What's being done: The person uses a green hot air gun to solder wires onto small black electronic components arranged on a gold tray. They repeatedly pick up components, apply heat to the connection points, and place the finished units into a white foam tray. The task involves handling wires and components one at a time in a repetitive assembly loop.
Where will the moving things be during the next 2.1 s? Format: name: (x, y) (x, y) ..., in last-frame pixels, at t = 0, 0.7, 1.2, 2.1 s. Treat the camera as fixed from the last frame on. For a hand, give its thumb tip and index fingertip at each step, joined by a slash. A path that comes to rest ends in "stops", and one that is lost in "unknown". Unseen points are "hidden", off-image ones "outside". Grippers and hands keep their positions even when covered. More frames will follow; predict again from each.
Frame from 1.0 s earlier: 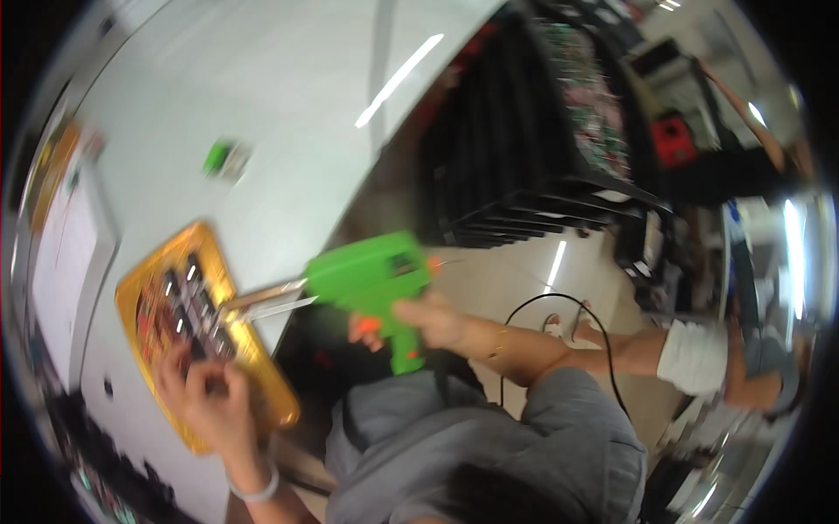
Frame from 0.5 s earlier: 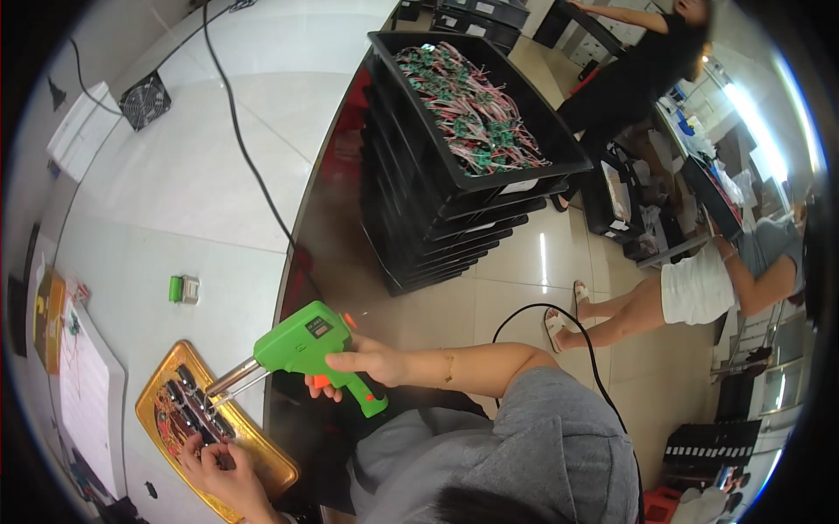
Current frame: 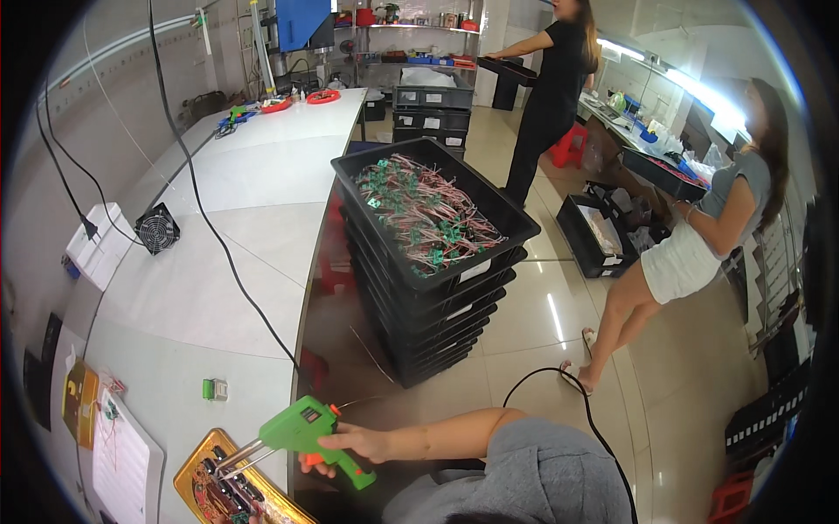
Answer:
green soldering gun: (300, 427) (255, 430) (254, 425) (257, 417)
left hand: (251, 518)/(229, 511) (222, 514)/(220, 506) unknown
right hand: (318, 440)/(304, 455) (275, 446)/(254, 452) (280, 437)/(256, 445) (272, 438)/(250, 438)

